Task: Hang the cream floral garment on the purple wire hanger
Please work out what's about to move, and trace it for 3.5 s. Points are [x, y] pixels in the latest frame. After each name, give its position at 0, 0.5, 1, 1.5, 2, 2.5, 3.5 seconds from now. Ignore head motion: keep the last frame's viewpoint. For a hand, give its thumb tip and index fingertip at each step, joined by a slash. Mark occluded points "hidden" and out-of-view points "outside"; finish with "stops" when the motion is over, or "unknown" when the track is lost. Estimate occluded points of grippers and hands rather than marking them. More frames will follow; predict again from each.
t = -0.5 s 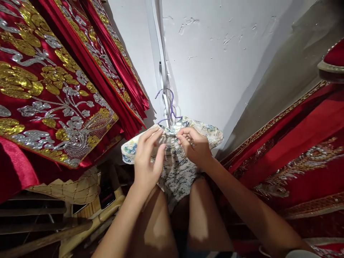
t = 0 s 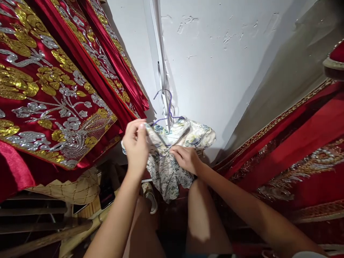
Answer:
cream floral garment: [170, 154] [168, 161] [188, 173] [170, 190] [167, 192] [168, 185] [169, 171]
purple wire hanger: [169, 122] [169, 122] [169, 122] [169, 122] [169, 122] [165, 132] [176, 132]
left hand: [141, 125]/[146, 125] [127, 160]/[128, 158] [181, 166]/[185, 170] [163, 184]/[167, 177] [159, 204]/[148, 210] [147, 205]/[142, 212] [140, 138]/[145, 133]
right hand: [173, 151]/[168, 153] [180, 172]/[178, 176] [203, 180]/[199, 179] [163, 163]/[154, 174] [181, 178]/[179, 185] [183, 139]/[179, 139] [192, 149]/[197, 154]

